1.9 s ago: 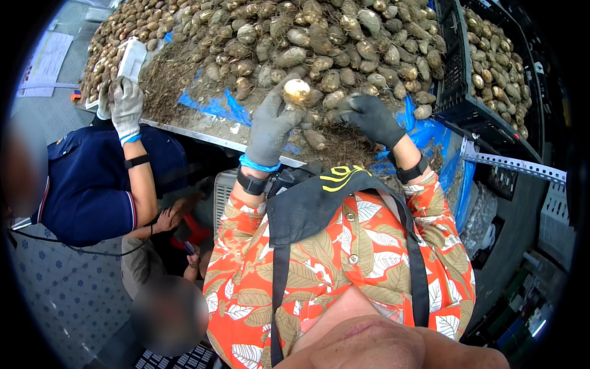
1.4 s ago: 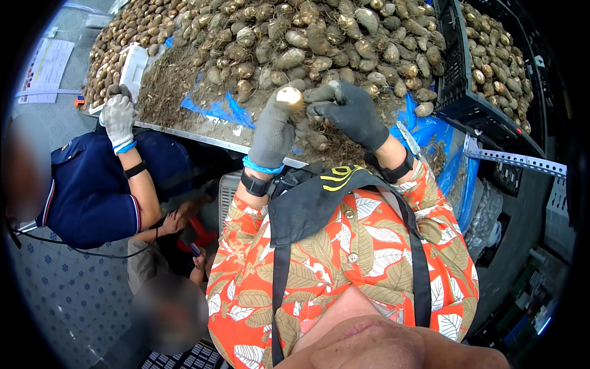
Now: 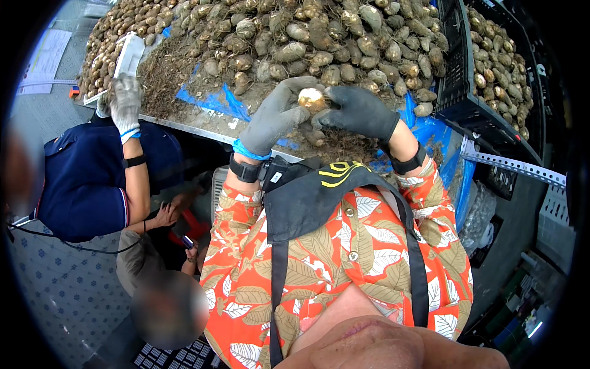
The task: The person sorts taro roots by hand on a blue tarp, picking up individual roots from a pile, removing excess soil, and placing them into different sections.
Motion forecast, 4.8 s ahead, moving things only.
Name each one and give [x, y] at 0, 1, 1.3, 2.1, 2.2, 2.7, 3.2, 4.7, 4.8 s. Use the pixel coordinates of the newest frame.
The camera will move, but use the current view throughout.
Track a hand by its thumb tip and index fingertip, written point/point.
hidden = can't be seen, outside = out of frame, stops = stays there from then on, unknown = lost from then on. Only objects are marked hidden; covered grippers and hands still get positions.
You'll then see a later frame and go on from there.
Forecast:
oval taro root with white tip: [312, 100] [303, 97] [307, 98] [307, 96] [303, 91] [321, 106] [304, 98] [298, 107] [294, 105]
left hand: [314, 112]/[316, 85] [291, 97]/[303, 82] [295, 98]/[304, 79] [297, 99]/[301, 84] [293, 95]/[298, 77] [314, 113]/[316, 93] [289, 96]/[308, 86] [272, 88]/[308, 96] [271, 87]/[305, 94]
right hand: [320, 120]/[322, 106] [330, 122]/[324, 112] [325, 110]/[319, 89] [326, 89]/[317, 82] [342, 77]/[336, 73] [331, 77]/[327, 73] [335, 76]/[328, 71] [323, 89]/[320, 77] [327, 83]/[325, 72]

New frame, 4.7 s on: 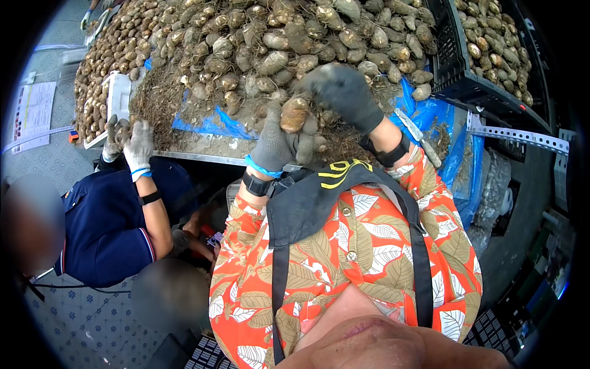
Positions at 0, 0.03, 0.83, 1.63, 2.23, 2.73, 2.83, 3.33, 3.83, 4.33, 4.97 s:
oval taro root with white tip: [294, 114] [290, 113] [289, 111] [258, 111] hidden hidden hidden hidden hidden hidden hidden
hairy taro root with orange-white tip: [331, 115] [331, 115] [331, 115] [331, 115] [331, 115] [307, 127] [306, 128] [315, 126] [327, 135] [315, 123] [322, 118]
left hand: [265, 101]/[302, 101] [263, 101]/[299, 100] [267, 95]/[300, 102] [232, 99]/[255, 101] [274, 127]/[276, 120] [309, 132]/[301, 110] [313, 136]/[308, 116] [312, 132]/[317, 112] [325, 140]/[321, 108] [318, 136]/[307, 93] [324, 129]/[313, 89]
right hand: [315, 93]/[309, 83] [317, 86]/[313, 77] [316, 99]/[310, 96] [362, 109]/[354, 106] [333, 132]/[329, 121] [315, 130]/[316, 123] [317, 128]/[313, 117] [341, 125]/[333, 96] [358, 107]/[354, 102] [337, 125]/[336, 115] [352, 108]/[349, 105]

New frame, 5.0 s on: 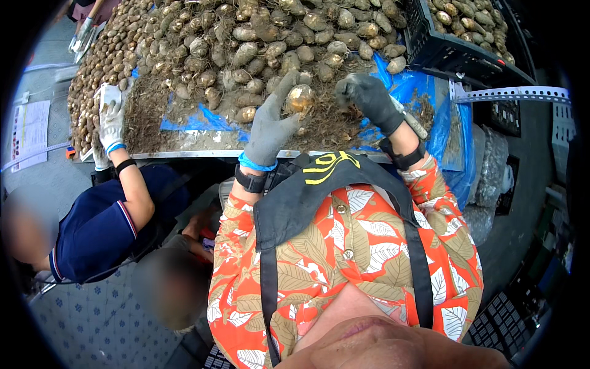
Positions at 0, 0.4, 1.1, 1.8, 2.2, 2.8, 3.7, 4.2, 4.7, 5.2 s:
hairy taro root with orange-white tip: [299, 99] [306, 98] [313, 101] [300, 85] [299, 83] [308, 97] [297, 99] [300, 96] [294, 94] [295, 91]
left hand: [307, 116]/[292, 75] [310, 109]/[309, 72] [322, 111]/[303, 59] [309, 102]/[300, 63] [302, 103]/[294, 63] [309, 113]/[288, 57] [298, 112]/[289, 78] [292, 107]/[295, 75] [296, 109]/[293, 76] [287, 95]/[295, 74]
right hand: [336, 91]/[332, 88] [317, 110]/[321, 107] [324, 95]/[312, 86] [321, 84]/[313, 69] [330, 89]/[323, 70] [335, 80]/[329, 73] [335, 97]/[337, 95] [323, 95]/[319, 90] [314, 127]/[312, 117] [312, 97]/[310, 84]

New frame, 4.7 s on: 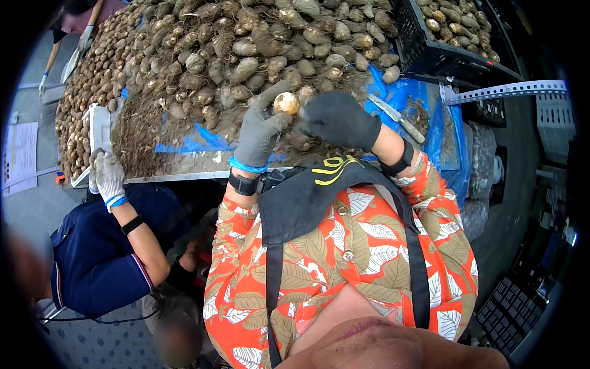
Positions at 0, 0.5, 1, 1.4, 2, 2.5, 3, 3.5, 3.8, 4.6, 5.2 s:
hairy taro root with orange-white tip: [287, 104] [288, 101] [285, 99] [280, 98] [283, 115] [279, 116] [274, 106] [275, 110] [270, 104] [276, 116] [264, 117]
left hand: [290, 117]/[285, 87] [281, 105]/[287, 84] [277, 101]/[283, 80] [271, 102]/[279, 82] [285, 114]/[264, 83] [276, 120]/[261, 89] [272, 112]/[266, 92] [281, 115]/[258, 84] [262, 108]/[258, 90] [273, 120]/[278, 111] [253, 114]/[261, 92]
right hand: [308, 134]/[305, 124] [305, 106]/[302, 94] [297, 114]/[290, 99] [311, 110]/[319, 103] [290, 104]/[286, 100] [290, 105]/[289, 99] [289, 119]/[295, 116] [284, 99]/[282, 93] [303, 106]/[307, 96] [278, 110]/[269, 93] [285, 108]/[276, 100]

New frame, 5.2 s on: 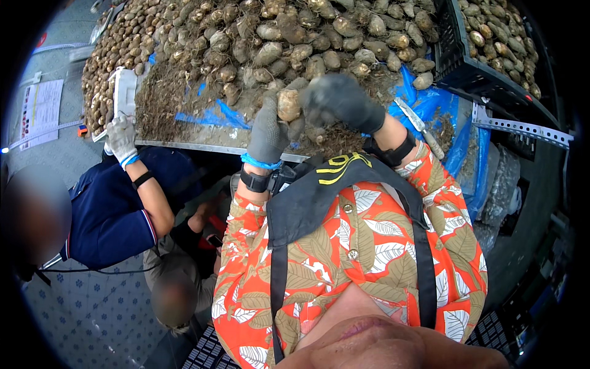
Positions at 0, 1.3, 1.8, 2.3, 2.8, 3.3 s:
brown taro root with broad cut end: hidden [271, 116] [310, 124] [319, 128] [315, 123] [311, 113]
left hand: [278, 100]/[289, 79] [273, 124]/[263, 105] [312, 128]/[296, 85] [307, 127]/[303, 89] [304, 124]/[305, 85] [305, 120]/[294, 80]
right hand: [311, 99]/[303, 89] [332, 126]/[333, 122] [313, 118]/[303, 105] [330, 127]/[316, 111] [331, 125]/[312, 110] [335, 112]/[324, 99]

